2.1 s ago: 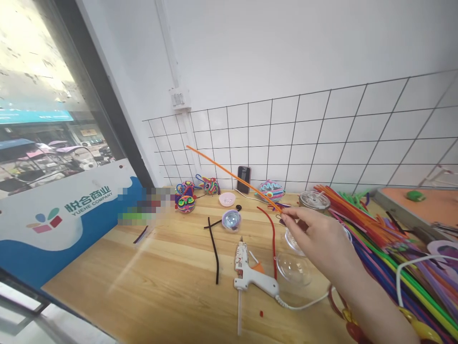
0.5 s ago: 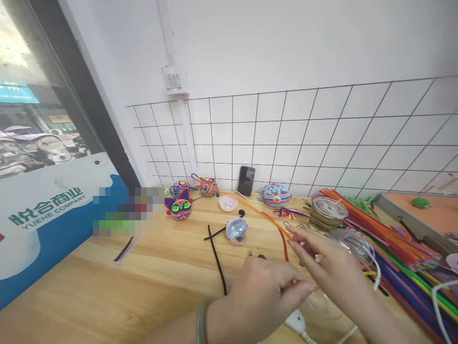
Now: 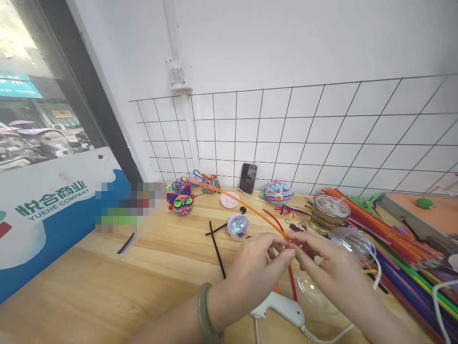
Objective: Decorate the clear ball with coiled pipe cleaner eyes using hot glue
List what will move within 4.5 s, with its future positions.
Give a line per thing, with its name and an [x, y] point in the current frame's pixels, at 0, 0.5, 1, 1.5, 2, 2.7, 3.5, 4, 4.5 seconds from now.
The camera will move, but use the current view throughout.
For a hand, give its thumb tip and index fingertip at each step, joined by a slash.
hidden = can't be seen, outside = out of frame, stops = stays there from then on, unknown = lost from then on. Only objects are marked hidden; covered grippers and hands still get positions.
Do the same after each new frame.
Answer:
orange pipe cleaner: [247, 204] [238, 206] [234, 203] [229, 216] [229, 218] [252, 177] [263, 198] [277, 208] [278, 210]
long black pipe cleaner: [221, 226] [221, 226] [221, 226] [221, 226] [221, 226] [221, 226] [221, 226] [224, 221] [228, 216]
left hand: [293, 253]/[294, 250] [285, 238]/[286, 245] [273, 227]/[270, 236] [277, 228]/[274, 237] [277, 228]/[276, 237] [226, 200]/[225, 197] unknown
right hand: [294, 246]/[285, 241] [291, 250]/[280, 237] [293, 247]/[282, 238] [292, 246]/[283, 242] [295, 244]/[286, 243] [318, 231]/[312, 231] [317, 235]/[311, 238] [317, 239]/[312, 245] [317, 238]/[311, 243]

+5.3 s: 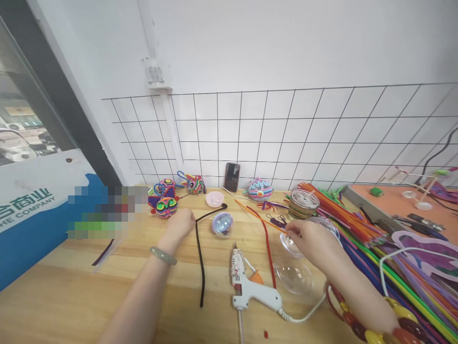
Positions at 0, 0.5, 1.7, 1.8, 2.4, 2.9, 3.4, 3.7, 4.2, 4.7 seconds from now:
orange pipe cleaner: [260, 218] [251, 221] [242, 214] stops
long black pipe cleaner: [210, 212] [212, 198] [309, 241] [310, 252] [290, 281] [301, 283] [297, 286] [292, 286] [276, 284] [297, 287]
left hand: [192, 222]/[193, 224] [195, 212]/[197, 216] [275, 280]/[282, 284] [280, 286]/[286, 287] [266, 246]/[258, 245] [264, 244]/[254, 247] [259, 231]/[254, 235] [256, 229]/[254, 235] [256, 230]/[257, 239] [254, 224]/[262, 238]
right hand: [292, 231]/[288, 237] [278, 238]/[271, 236] [326, 207]/[314, 204] unknown

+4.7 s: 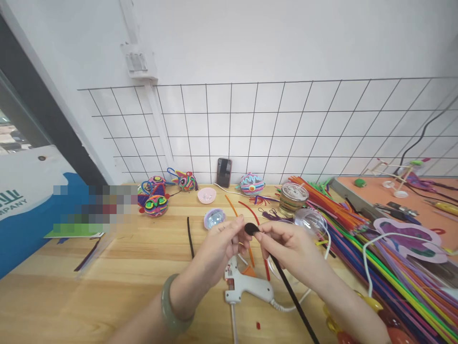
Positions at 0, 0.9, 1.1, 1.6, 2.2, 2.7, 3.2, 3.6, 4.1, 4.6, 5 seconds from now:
long black pipe cleaner: [286, 282] [289, 276] [291, 276] [283, 280] [291, 281] [295, 280] [293, 281] [294, 281] [295, 279] [297, 284] [309, 289]
left hand: [244, 219]/[252, 233] [253, 232]/[244, 240] [253, 231]/[244, 239] [249, 227]/[249, 234] [254, 229]/[257, 231] [251, 226]/[251, 234] [255, 230]/[252, 232] [256, 231]/[252, 233] [259, 232]/[253, 236] [271, 247]/[261, 250] [262, 242]/[258, 242]
right hand: [256, 235]/[255, 247] [263, 232]/[260, 241] [264, 232]/[262, 242] [257, 236]/[245, 226] [257, 228]/[254, 236] [258, 228]/[258, 239] [255, 228]/[256, 240] [257, 226]/[257, 238] [262, 223]/[260, 230] [260, 228]/[259, 238] [263, 226]/[258, 232]

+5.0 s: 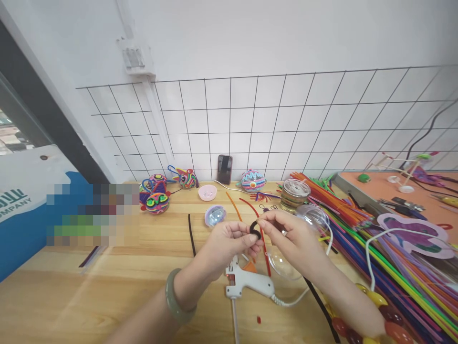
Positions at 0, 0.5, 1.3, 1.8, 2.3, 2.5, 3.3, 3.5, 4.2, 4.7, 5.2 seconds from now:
long black pipe cleaner: [309, 285] [295, 279] [281, 279] [282, 279] [294, 278] [294, 278] [277, 279] [272, 278] [269, 279] [283, 284] [281, 283]
left hand: [262, 238]/[258, 238] [254, 228]/[246, 224] [249, 223]/[238, 213] [253, 228]/[244, 217] [254, 226]/[252, 220] [253, 223]/[257, 228] [248, 222]/[251, 225] [247, 222]/[251, 226] [247, 220]/[252, 236] [255, 233]/[255, 239] [255, 231]/[256, 237]
right hand: [263, 222]/[258, 228] [259, 227]/[249, 223] [256, 228]/[245, 226] [257, 226]/[250, 228] [260, 223]/[258, 232] [260, 222]/[258, 231] [257, 226]/[247, 226] [254, 227]/[247, 228] [253, 224]/[256, 240] [256, 234]/[262, 249] [254, 230]/[258, 243]

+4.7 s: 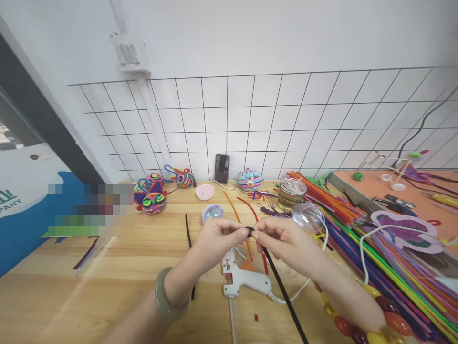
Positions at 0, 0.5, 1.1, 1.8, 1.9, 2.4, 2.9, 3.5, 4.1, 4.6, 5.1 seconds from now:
long black pipe cleaner: [280, 282] [277, 282] [259, 277] [252, 278] [257, 279] [270, 283] [247, 266] [270, 276] [303, 299] [313, 302] [335, 311]
red-handled scissors: [325, 269] [325, 269] [325, 269] [325, 269] [325, 269] [325, 269] [325, 269] [324, 269] [294, 287] [281, 291] [272, 282]
left hand: [252, 232]/[252, 237] [251, 230]/[253, 236] [247, 222]/[247, 229] [247, 221]/[248, 233] [247, 220]/[248, 235] [246, 229]/[248, 237] [212, 202]/[211, 211] [229, 209]/[228, 219] [255, 231]/[251, 243] [253, 231]/[250, 243] [263, 242]/[260, 253]
right hand: [253, 233]/[258, 248] [251, 229]/[255, 242] [249, 227]/[249, 230] [246, 228]/[249, 233] [248, 228]/[251, 234] [249, 235]/[248, 238] [304, 204]/[295, 197] [323, 274]/[321, 268] [297, 294]/[289, 255] [280, 287]/[277, 258] [274, 277]/[269, 251]

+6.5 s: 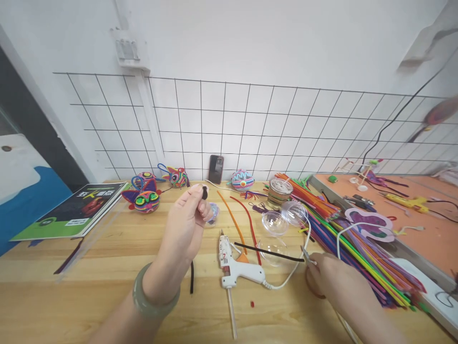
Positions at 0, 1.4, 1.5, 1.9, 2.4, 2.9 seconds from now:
small black pipe cleaner coil: [205, 193] [201, 191] [201, 191] [204, 192] [210, 194] [227, 207]
clear plastic ball half: [274, 253] [273, 221] [273, 221] [272, 221] [272, 221] hidden
white hot glue gun: [235, 269] [235, 269] [235, 269] [228, 264] [242, 251] [279, 227]
left hand: [205, 188]/[201, 199] [203, 186]/[197, 199] [202, 185]/[197, 198] [206, 187]/[202, 200] [211, 188]/[208, 198] [226, 201]/[224, 210]

